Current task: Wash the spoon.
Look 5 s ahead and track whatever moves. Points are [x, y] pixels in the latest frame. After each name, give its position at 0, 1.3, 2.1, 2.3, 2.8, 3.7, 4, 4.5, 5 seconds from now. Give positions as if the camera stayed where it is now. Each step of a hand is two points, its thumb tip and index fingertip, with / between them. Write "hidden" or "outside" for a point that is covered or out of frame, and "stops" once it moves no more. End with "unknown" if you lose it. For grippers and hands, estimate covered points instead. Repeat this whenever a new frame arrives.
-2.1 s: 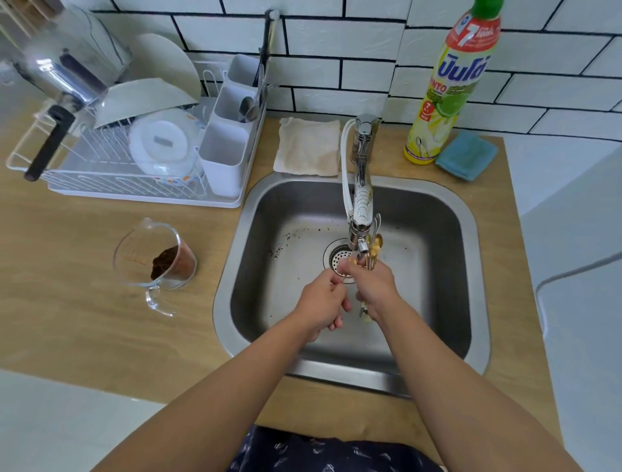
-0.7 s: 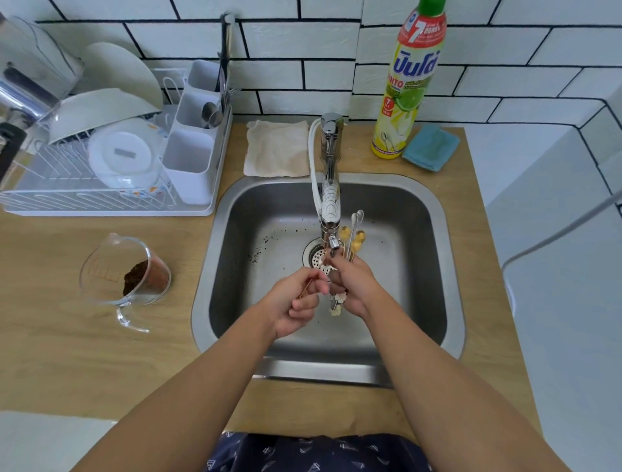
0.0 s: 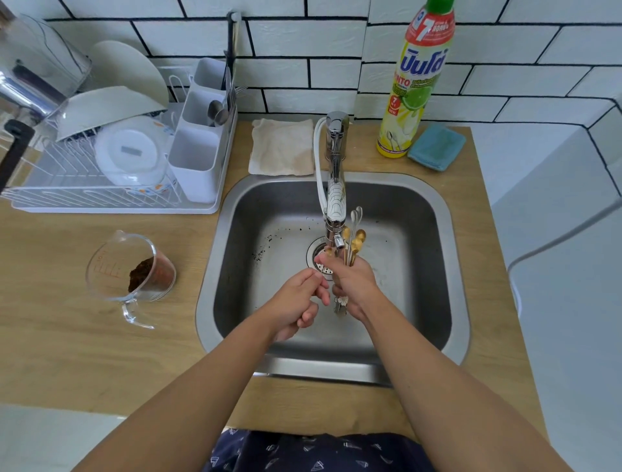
bunch of small gold spoons with a mini whisk: [349, 258] [387, 253] [393, 254] [390, 252] [395, 255] [389, 252] [389, 251] [367, 256] [354, 267]
left hand: [317, 274]/[325, 287] [335, 261]/[337, 262] [338, 252]/[344, 257] [332, 247]/[338, 258] [341, 251]/[348, 255] [333, 251]/[338, 270] [343, 257]/[351, 264] [322, 268]/[329, 280] [324, 260]/[332, 281]
right hand: [322, 255]/[321, 255] [367, 238]/[358, 242] [373, 239]/[369, 245] [364, 238]/[361, 245] [374, 238]/[369, 245] [363, 234]/[358, 243] [365, 235]/[359, 242] [338, 246]/[337, 250] [326, 261]/[331, 262]

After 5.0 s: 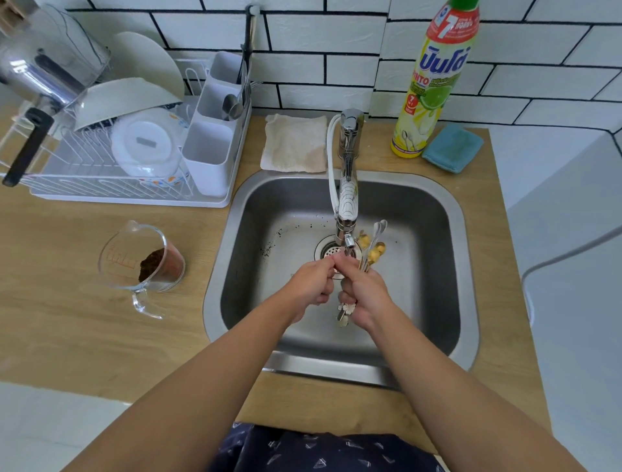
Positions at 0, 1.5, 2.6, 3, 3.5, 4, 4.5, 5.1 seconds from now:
bunch of small gold spoons with a mini whisk: [363, 267] [360, 267] [355, 264] [369, 256] [372, 259] [371, 256] [375, 256] [348, 268]
left hand: [333, 259]/[340, 280] [326, 260]/[330, 274] [312, 296]/[312, 304] [327, 278]/[333, 288] [328, 271]/[329, 282] [332, 265]/[338, 277] [324, 278]/[324, 282] [309, 283]/[300, 311]
right hand: [334, 259]/[339, 261] [331, 258]/[333, 258] [329, 257]/[328, 259] [342, 250]/[338, 252] [345, 250]/[339, 251] [342, 251]/[339, 252] [346, 249]/[344, 250] [334, 253]/[322, 259]

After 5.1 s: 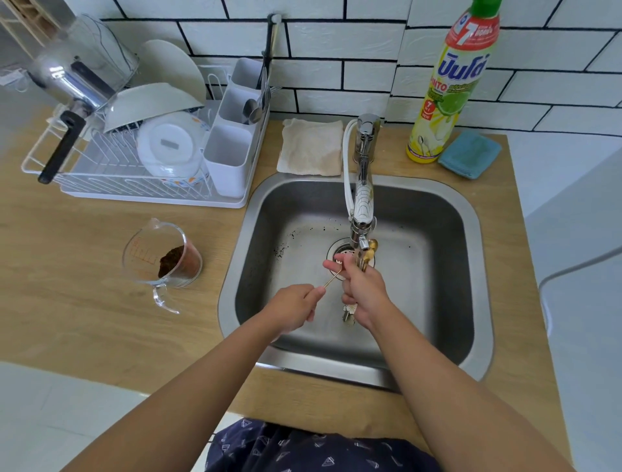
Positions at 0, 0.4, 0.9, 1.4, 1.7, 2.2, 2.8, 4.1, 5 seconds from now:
bunch of small gold spoons with a mini whisk: [361, 271] [369, 264] [370, 264] [374, 262] [366, 266] [396, 261] [404, 255] [400, 251] [357, 262]
left hand: [321, 285]/[312, 312] [325, 277]/[315, 301] [324, 278]/[311, 305] [330, 280]/[322, 309] [329, 280]/[320, 306] [350, 259]/[351, 257] [352, 252]/[361, 252] [352, 262]/[358, 268] [351, 268]/[351, 281]
right hand: [347, 256]/[335, 261] [357, 251]/[342, 257] [347, 255]/[342, 260] [348, 252]/[351, 257] [345, 255]/[340, 264] [376, 248]/[364, 253] [386, 243]/[373, 246] [382, 238]/[373, 243] [344, 248]/[336, 265]

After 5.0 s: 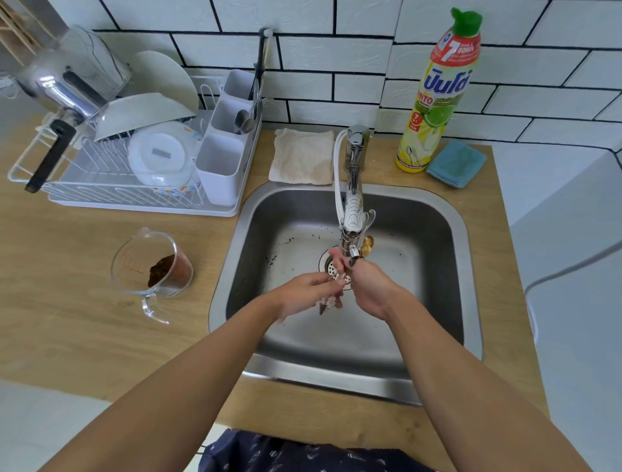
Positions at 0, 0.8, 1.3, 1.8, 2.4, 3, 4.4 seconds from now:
bunch of small gold spoons with a mini whisk: [348, 270] [322, 290] [319, 284] [317, 284] [322, 282] [318, 295] [325, 296]
left hand: [342, 276]/[343, 289] [333, 287]/[336, 301] [329, 280]/[334, 292] [325, 278]/[330, 289] [329, 277]/[335, 292] [326, 285]/[331, 299] [334, 285]/[342, 297]
right hand: [335, 256]/[327, 273] [340, 264]/[341, 259] [343, 262]/[333, 259] [327, 269]/[327, 267] [336, 261]/[333, 263] [332, 260]/[334, 256] [335, 262]/[332, 261]

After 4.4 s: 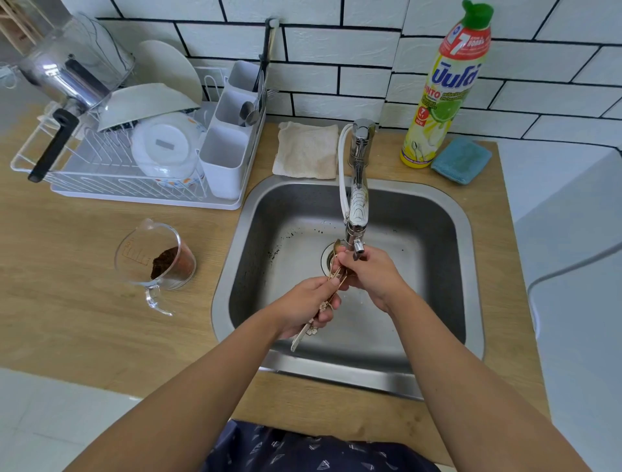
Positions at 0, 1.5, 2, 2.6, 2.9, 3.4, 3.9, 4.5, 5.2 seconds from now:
bunch of small gold spoons with a mini whisk: [328, 290] [329, 290] [328, 278] [321, 283] [316, 281] [321, 282] [324, 288] [334, 288] [363, 261]
left hand: [337, 279]/[345, 292] [341, 278]/[348, 293] [334, 281]/[320, 282] [334, 274]/[340, 287] [327, 275]/[336, 284] [331, 275]/[339, 285] [331, 279]/[339, 283] [344, 278]/[353, 292] [355, 261]/[359, 272]
right hand: [338, 256]/[335, 255] [352, 239]/[341, 247] [336, 251]/[333, 255] [347, 257]/[341, 256] [348, 253]/[336, 253] [338, 254]/[335, 251] [340, 257]/[338, 255] [347, 252]/[344, 253] [376, 230]/[373, 236]

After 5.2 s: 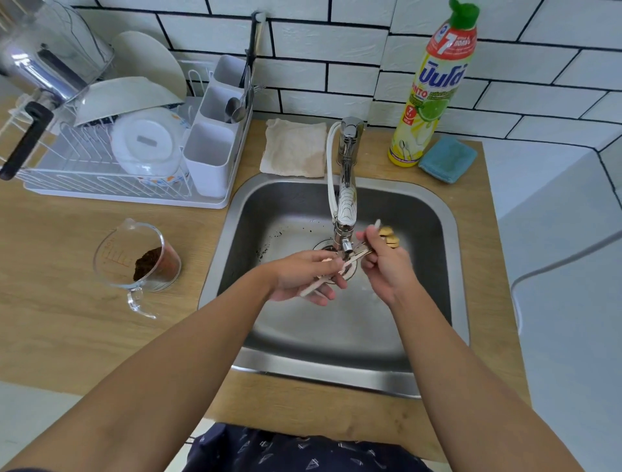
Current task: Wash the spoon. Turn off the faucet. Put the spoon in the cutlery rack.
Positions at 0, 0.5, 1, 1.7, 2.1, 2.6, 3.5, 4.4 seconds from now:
bunch of small gold spoons with a mini whisk: [352, 260] [380, 252] [315, 269] [334, 275] [269, 256] [276, 265] [271, 271] [271, 262]
left hand: [344, 260]/[348, 271] [370, 245]/[366, 256] [307, 277]/[305, 268] [343, 282]/[333, 295] [281, 250]/[283, 263] [280, 281]/[275, 284] [268, 283]/[260, 289] [271, 273]/[275, 274]
right hand: [365, 229]/[362, 234] [396, 232]/[394, 232] [327, 253]/[327, 253] [344, 251]/[339, 247] [374, 245]/[386, 250] [365, 277]/[377, 275] [374, 250]/[378, 240] [372, 274]/[381, 272]

